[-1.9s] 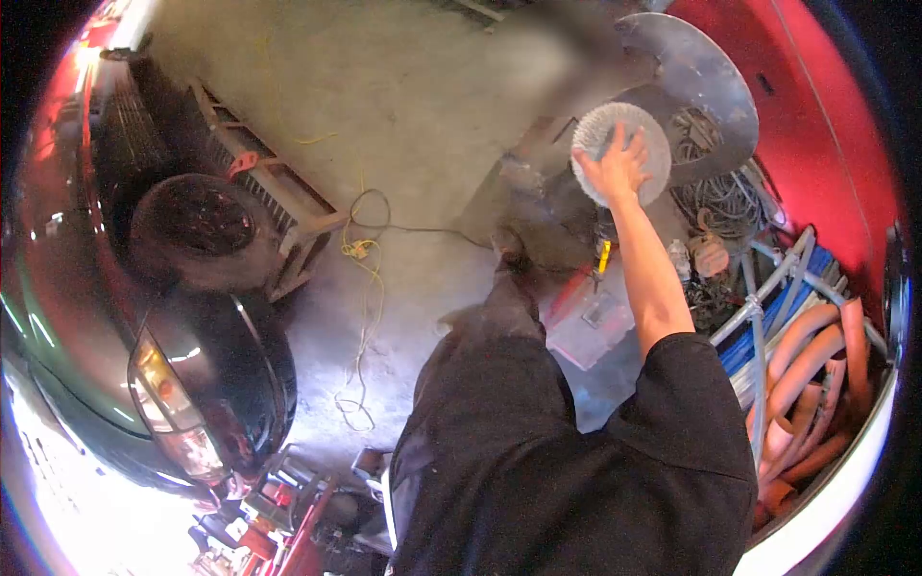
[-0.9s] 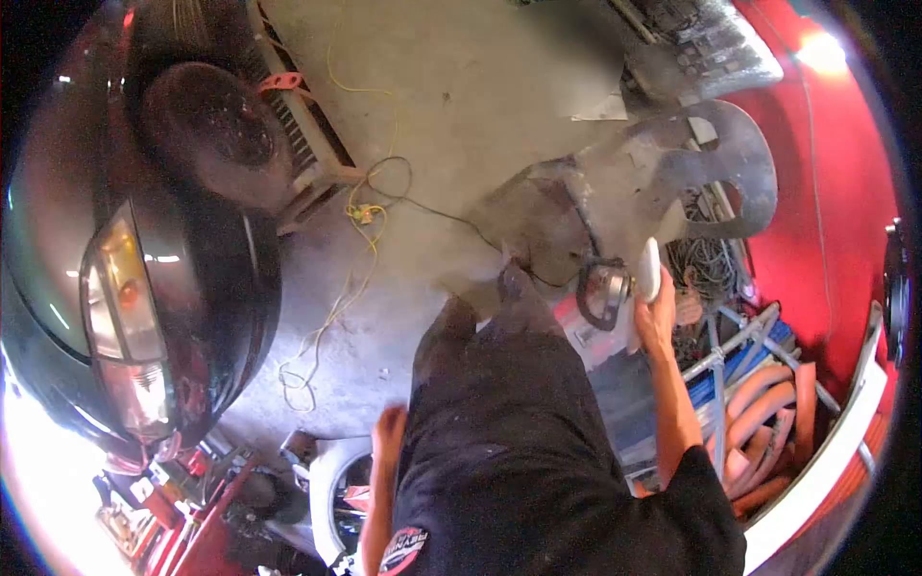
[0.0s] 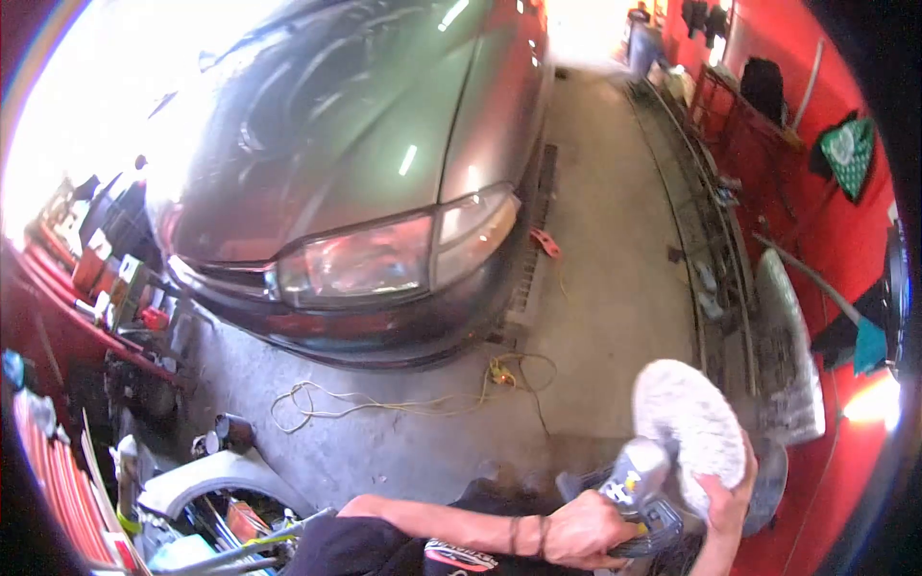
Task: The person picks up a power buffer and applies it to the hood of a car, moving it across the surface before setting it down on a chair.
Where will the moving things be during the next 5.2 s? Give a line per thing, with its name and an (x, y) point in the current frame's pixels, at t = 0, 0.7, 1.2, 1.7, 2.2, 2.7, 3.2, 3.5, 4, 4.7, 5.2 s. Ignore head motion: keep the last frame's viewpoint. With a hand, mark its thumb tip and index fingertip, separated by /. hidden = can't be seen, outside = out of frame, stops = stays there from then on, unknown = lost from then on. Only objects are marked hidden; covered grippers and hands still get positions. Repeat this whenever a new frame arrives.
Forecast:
power buffer with white wool pad: (644, 468) (548, 476) (603, 452) (588, 382) (467, 377) (365, 205) (334, 149) (246, 163) (321, 61) (253, 60) (249, 57)
left hand: (617, 558)/(617, 538) (580, 512)/(563, 516) (626, 492)/(613, 483) (650, 429)/(626, 438) (565, 441)/(536, 389) (404, 263)/(402, 248) (346, 182)/(361, 173) (258, 177)/(288, 172) (345, 65)/(370, 72) (269, 42)/(298, 45) (262, 42)/(287, 46)
right hand: (701, 475)/(724, 425) (590, 469)/(575, 438) (646, 451)/(632, 413) (615, 464)/(633, 414) (565, 482)/(567, 417) (406, 350)/(412, 328) (369, 276)/(372, 271) (296, 261)/(300, 248) (359, 142)/(379, 150) (265, 94)/(290, 103) (268, 88)/(289, 98)

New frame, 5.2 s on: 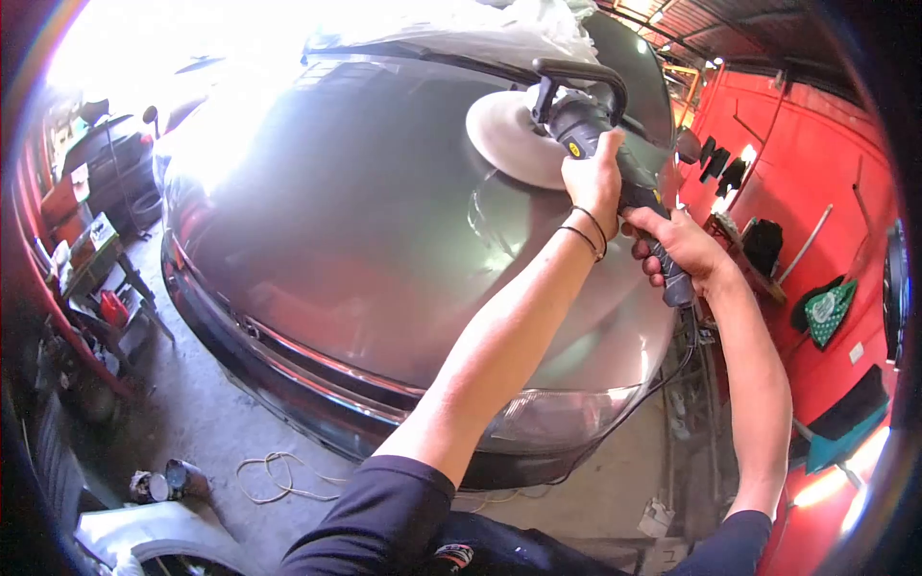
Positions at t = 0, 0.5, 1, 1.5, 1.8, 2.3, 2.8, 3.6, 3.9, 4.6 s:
power buffer with white wool pad: (576, 127) (613, 127) (651, 191) (597, 213) (612, 221) (587, 196) (428, 199) (667, 270) (669, 292) (412, 323)
left hand: (614, 132)/(603, 147) (651, 133)/(645, 151) (681, 216)/(667, 222) (605, 235)/(610, 253) (626, 251)/(618, 263) (598, 222)/(590, 240) (436, 235)/(461, 264) (670, 305)/(657, 309) (677, 344)/(653, 317) (451, 395)/(452, 373)
right hand: (624, 211)/(630, 237) (651, 196)/(658, 220) (699, 266)/(658, 301) (637, 314)/(587, 352) (601, 359)/(587, 363) (549, 325)/(545, 330) (401, 364)/(419, 338) (614, 386)/(607, 370) (607, 408)/(602, 400) (423, 474)/(440, 434)

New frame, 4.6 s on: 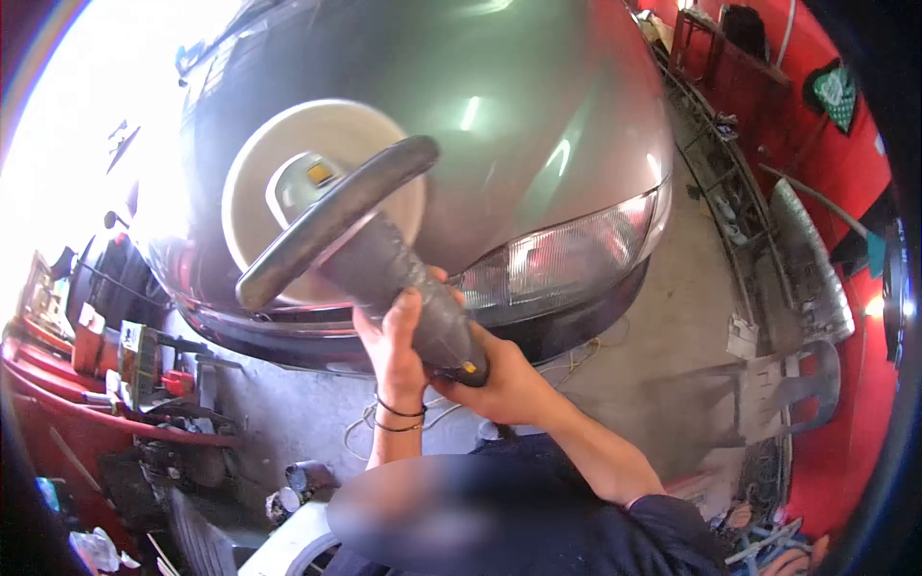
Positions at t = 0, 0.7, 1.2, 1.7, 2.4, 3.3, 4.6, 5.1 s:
power buffer with white wool pad: (350, 238) (523, 156) (390, 227) (390, 318) (596, 204) (376, 374) (539, 173) (447, 278)
left hand: (412, 292)/(415, 266) (578, 240)/(545, 193) (426, 309)/(437, 271) (461, 368)/(436, 336) (651, 290)/(601, 235) (447, 406)/(428, 376) (632, 246)/(609, 220) (509, 360)/(489, 325)
right hand: (440, 383)/(446, 332) (544, 334)/(550, 338) (452, 384)/(458, 347) (451, 436)/(447, 402) (584, 366)/(588, 363) (446, 440)/(439, 405) (615, 332)/(608, 302) (443, 424)/(442, 391)

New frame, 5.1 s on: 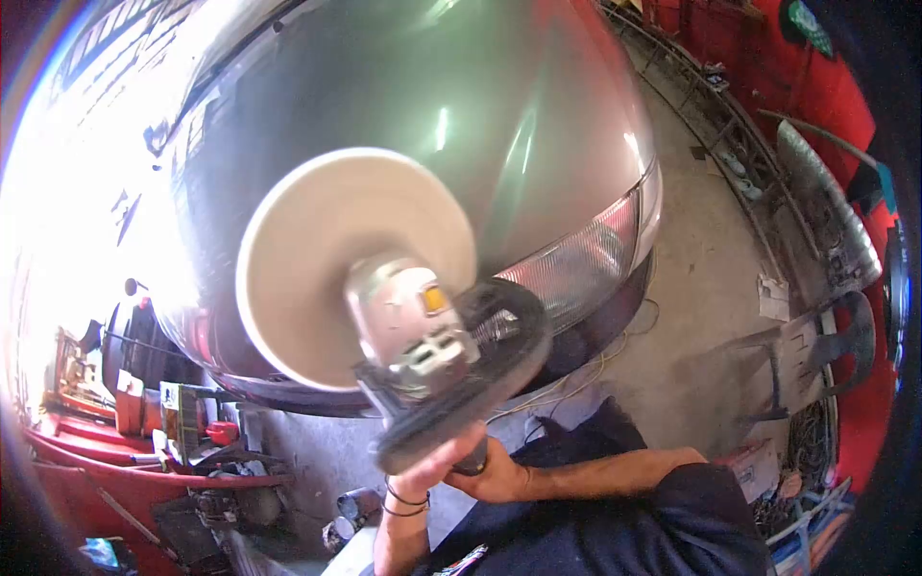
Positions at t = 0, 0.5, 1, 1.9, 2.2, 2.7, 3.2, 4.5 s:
power buffer with white wool pad: (415, 338) (509, 121) (560, 47) (602, 185) (666, 50) (609, 259) (647, 196) outside
left hand: (475, 426)/(461, 384) (604, 226)/(550, 187) (633, 121)/(592, 111) (733, 200)/(699, 172) (766, 88)/(724, 77) (730, 300)/(697, 263) (736, 259)/(700, 234) outside
right hand: (437, 476)/(434, 443) (492, 368)/(486, 344) (578, 260)/(577, 249) (763, 294)/(744, 245) (794, 212)/(791, 197) (731, 368)/(721, 329) (719, 350)/(717, 333) outside

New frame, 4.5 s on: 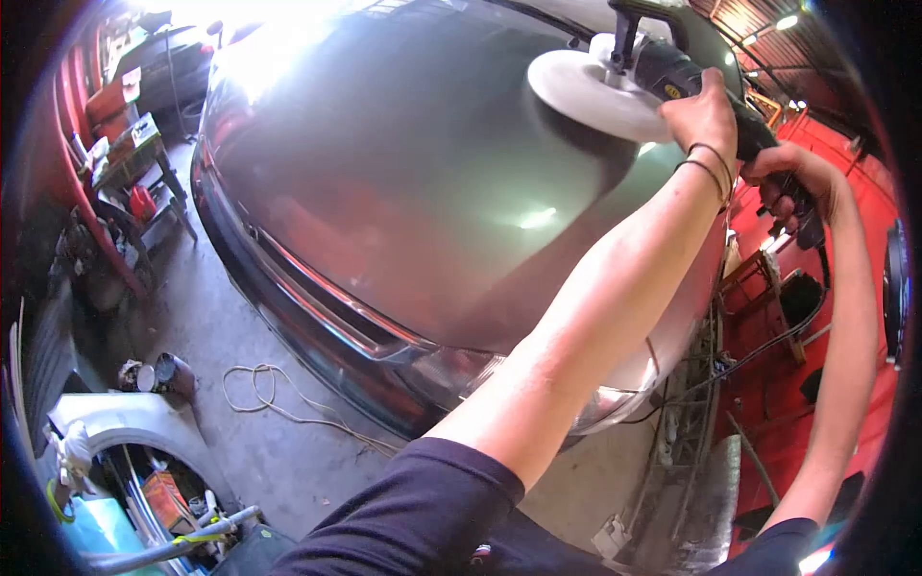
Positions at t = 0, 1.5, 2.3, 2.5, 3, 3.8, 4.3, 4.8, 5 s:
power buffer with white wool pad: (655, 75) (693, 70) (767, 175) (766, 171) (751, 134) (708, 77) (667, 61) (717, 91) (725, 96)
left hand: (705, 74)/(709, 101) (729, 69)/(724, 95) (793, 186)/(774, 204) (790, 183)/(781, 199) (777, 131)/(782, 150) (739, 80)/(734, 77) (695, 43)/(701, 51) (744, 94)/(743, 95) (757, 106)/(758, 116)
right hand: (750, 167)/(762, 183) (745, 125)/(760, 142) (793, 240)/(801, 254) (794, 240)/(802, 252) (793, 215)/(797, 223) (763, 160)/(768, 163) (729, 129)/(737, 133) (766, 174)/(769, 176) (779, 191)/(782, 195)

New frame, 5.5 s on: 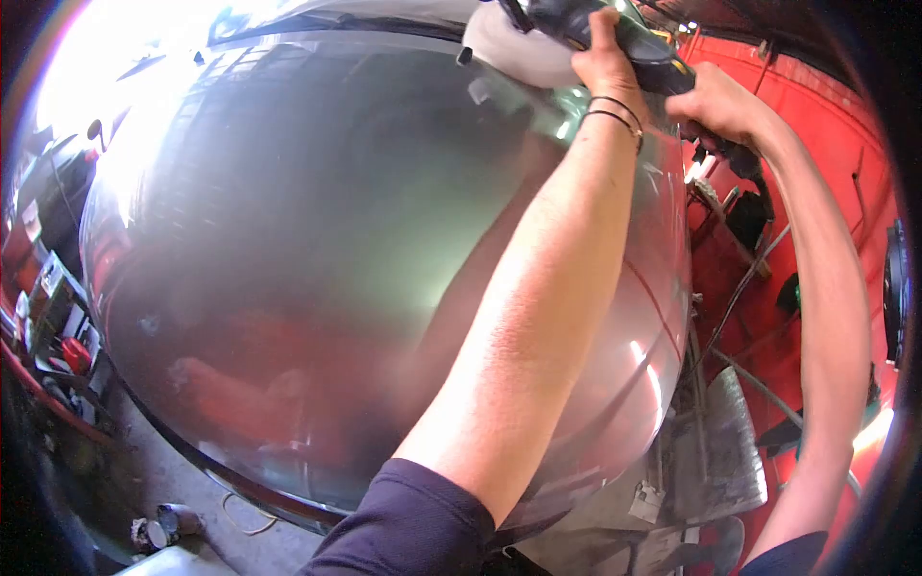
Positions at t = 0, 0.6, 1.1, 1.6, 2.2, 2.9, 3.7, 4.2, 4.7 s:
power buffer with white wool pad: (562, 22) (670, 81) (700, 109) (661, 78) (757, 176) (690, 99) (754, 184) (754, 205) (738, 152)
left hand: (603, 8)/(617, 23) (710, 76)/(717, 98) (742, 102)/(736, 126) (696, 55)/(701, 63) (774, 171)/(769, 184) (703, 78)/(707, 98) (776, 183)/(746, 198) (774, 210)/(752, 220) (757, 143)/(741, 154)
right hand: (674, 112)/(686, 121) (760, 191)/(768, 197) (777, 221)/(782, 230) (742, 152)/(750, 161) (790, 249)/(794, 255) (762, 185)/(767, 201) (794, 238)/(798, 249) (787, 266)/(789, 276) (779, 208)/(783, 218)

